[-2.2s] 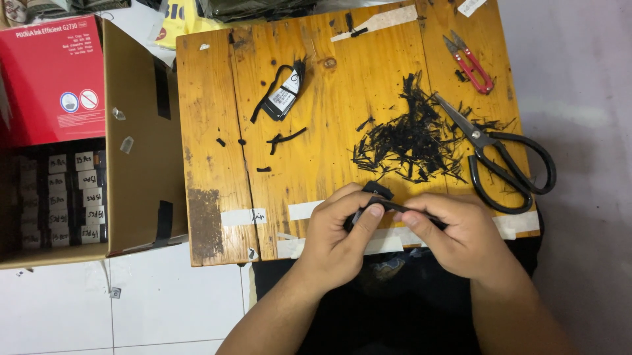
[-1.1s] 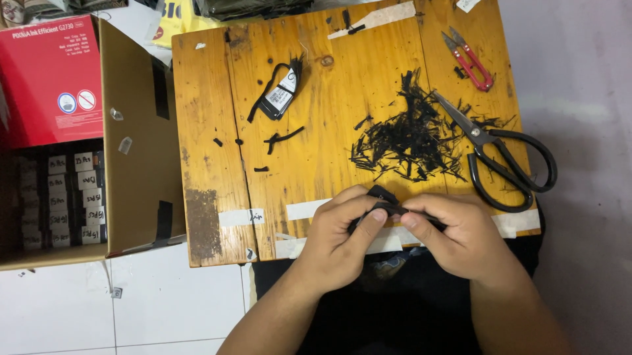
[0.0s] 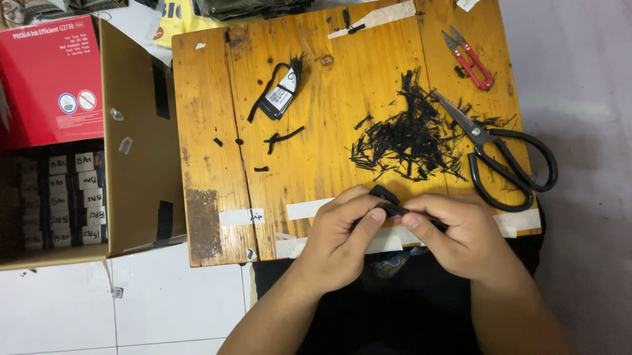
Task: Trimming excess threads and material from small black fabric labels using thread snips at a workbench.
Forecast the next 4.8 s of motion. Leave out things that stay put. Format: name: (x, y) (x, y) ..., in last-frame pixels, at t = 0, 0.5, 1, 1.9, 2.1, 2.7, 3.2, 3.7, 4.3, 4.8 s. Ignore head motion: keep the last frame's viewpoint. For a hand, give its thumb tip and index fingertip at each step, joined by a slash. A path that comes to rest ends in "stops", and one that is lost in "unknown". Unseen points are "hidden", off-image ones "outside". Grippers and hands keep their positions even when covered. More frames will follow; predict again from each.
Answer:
black metal thread snips: (412, 213) (413, 213) (413, 214) (414, 214) (415, 215) (424, 207) (417, 215) stops
right hand: (405, 209)/(392, 217) (403, 206)/(397, 222) (404, 207)/(398, 223) (405, 207)/(400, 224) (406, 209)/(398, 221) (414, 199)/(404, 217) (414, 213)/(401, 217) (410, 210)/(398, 216) stops

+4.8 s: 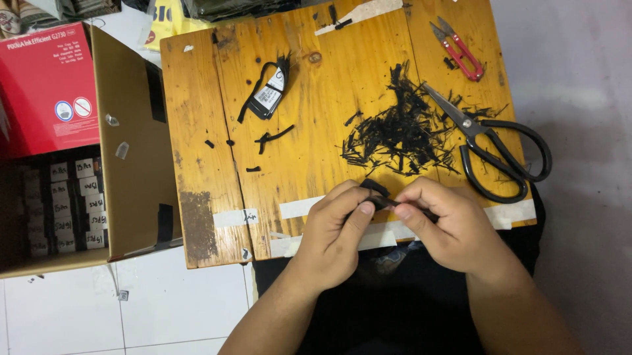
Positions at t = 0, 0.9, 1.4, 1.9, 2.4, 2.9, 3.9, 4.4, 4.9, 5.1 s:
stack of black fabric labels with white tag: (368, 194) (371, 195) (372, 194) (369, 194) (375, 196) (366, 207) (367, 202) (364, 206) stops
black metal thread snips: (404, 207) (404, 209) (406, 208) (426, 205) (429, 208) (425, 196) (425, 205) (419, 215) (426, 205) (424, 208)
left hand: (363, 197)/(386, 209) (368, 197)/(391, 212) (368, 199)/(389, 213) (368, 205)/(389, 218) (378, 216)/(397, 214) (365, 217)/(369, 197) (366, 202)/(379, 212) (379, 215)/(375, 209) (366, 210)/(361, 202) (364, 210)/(361, 190)
right hand: (399, 203)/(391, 211) (400, 210)/(400, 205) (402, 206)/(402, 203) (401, 207)/(401, 184) (393, 210)/(394, 203) (394, 201)/(394, 186) (391, 212)/(392, 192) (385, 215)/(384, 207) (389, 202)/(388, 183) (386, 202)/(385, 186)

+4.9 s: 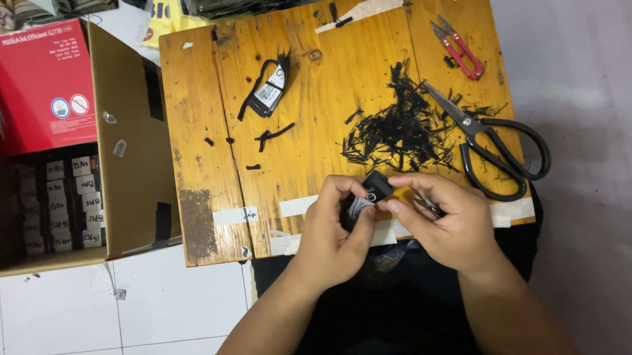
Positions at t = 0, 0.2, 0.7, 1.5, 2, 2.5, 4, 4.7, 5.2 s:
stack of black fabric labels with white tag: (362, 200) (362, 201) (364, 201) (382, 208) (377, 209) (377, 213) (376, 212) (368, 209) (344, 206)
black metal thread snips: (426, 203) (424, 206) (424, 209) (430, 196) (426, 192) (427, 198) (434, 200) (424, 203) (413, 195)
left hand: (366, 208)/(361, 200) (364, 208)/(362, 188) (368, 208)/(366, 190) (387, 211)/(379, 202) (379, 206)/(371, 200) (374, 203)/(367, 200) (369, 208)/(366, 209) (382, 212)/(372, 192) (357, 201)/(341, 184)
right hand: (389, 200)/(388, 181) (386, 200)/(385, 184) (387, 201)/(388, 192) (396, 197)/(401, 192) (397, 189)/(396, 185) (398, 199)/(393, 187) (399, 205)/(400, 189) (388, 201)/(389, 196) (412, 196)/(393, 189)

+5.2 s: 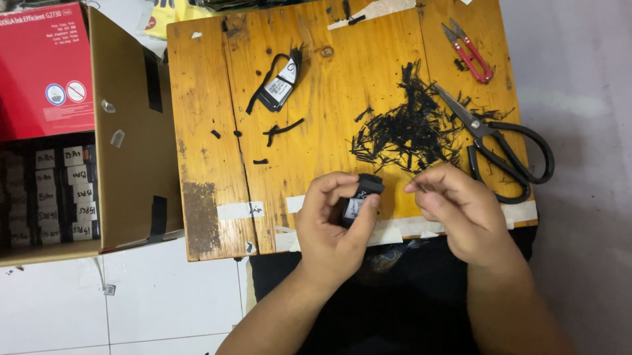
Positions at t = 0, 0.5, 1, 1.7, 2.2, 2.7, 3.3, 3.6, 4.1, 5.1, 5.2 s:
stack of black fabric labels with white tag: (358, 201) (356, 201) (359, 203) (362, 205) (363, 205) (362, 205) (369, 204) (377, 204) (378, 206) (391, 197) (390, 197)
black metal thread snips: (428, 192) (421, 201) (421, 207) (414, 207) (415, 207) (414, 206) (440, 194) (450, 203) (435, 196) (448, 193) (447, 192)
left hand: (372, 196)/(357, 179) (368, 201)/(351, 188) (378, 206)/(357, 190) (382, 205)/(367, 189) (382, 205)/(367, 189) (378, 206)/(365, 187) (384, 205)/(377, 194) (392, 208)/(383, 196) (394, 211)/(387, 205) (403, 201)/(395, 185) (402, 202)/(393, 189)
right hand: (427, 194)/(407, 186) (419, 203)/(408, 190) (417, 211)/(411, 198) (413, 210)/(408, 200) (413, 210)/(411, 199) (412, 208)/(409, 199) (434, 200)/(427, 182) (412, 207)/(410, 193) (400, 204)/(398, 194) (410, 197)/(413, 190) (409, 197)/(411, 191)

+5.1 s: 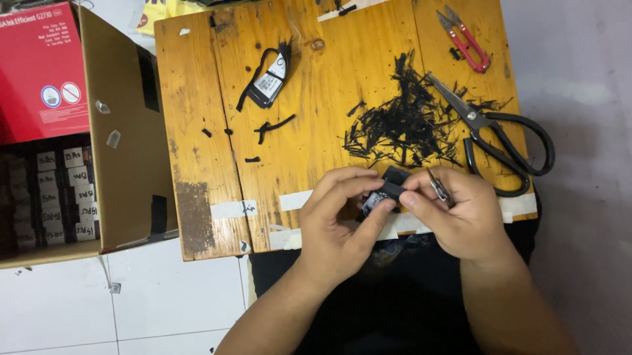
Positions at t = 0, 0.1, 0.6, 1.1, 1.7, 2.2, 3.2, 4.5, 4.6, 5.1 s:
stack of black fabric labels with white tag: (381, 194) (380, 194) (377, 195) (377, 195) (376, 194) (367, 205) (335, 198) stops
black metal thread snips: (439, 188) (438, 188) (438, 185) (430, 187) (430, 180) (421, 182) (399, 197) stops
left hand: (391, 199)/(383, 182) (391, 199)/(381, 186) (391, 198)/(382, 183) (386, 198)/(380, 187) (376, 196)/(372, 196) (377, 200)/(371, 204) (355, 190)/(334, 178) (356, 189)/(336, 178) stops
right hand: (401, 194)/(404, 187) (400, 194)/(402, 187) (400, 191)/(405, 185) (394, 193)/(398, 187) (399, 189)/(400, 179) (391, 197)/(392, 173) (399, 204)/(395, 189) (398, 202)/(389, 193) (397, 202)/(387, 192) (398, 202)/(393, 192)

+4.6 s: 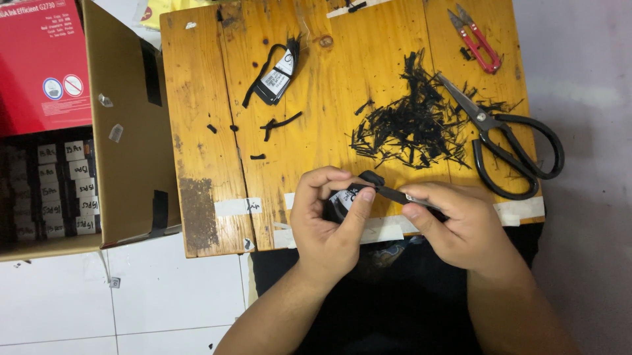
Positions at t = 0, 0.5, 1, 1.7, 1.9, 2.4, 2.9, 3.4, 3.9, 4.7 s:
stack of black fabric labels with white tag: (349, 197) (349, 198) (375, 206) (390, 205) (389, 203) (395, 207) (399, 212) (396, 196) (403, 201) (397, 205)
black metal thread snips: (407, 200) (410, 199) (438, 193) (442, 200) (441, 207) (450, 207) (451, 207) (450, 208) (438, 194) (433, 190)
left hand: (367, 189)/(347, 177) (365, 190)/(349, 180) (385, 211)/(393, 218) (407, 231)/(399, 218) (392, 208)/(384, 216) (402, 215)/(401, 198) (409, 220)/(412, 205) (401, 208)/(409, 201) (398, 214)/(411, 211) (401, 223)/(412, 215)
right hand: (407, 203)/(396, 192) (407, 203)/(402, 192) (403, 196)/(404, 185) (409, 200)/(412, 196) (406, 201)/(405, 195) (415, 199)/(412, 191) (416, 199)/(416, 192) (416, 200)/(415, 193) (407, 201)/(410, 190) (412, 194)/(408, 182)

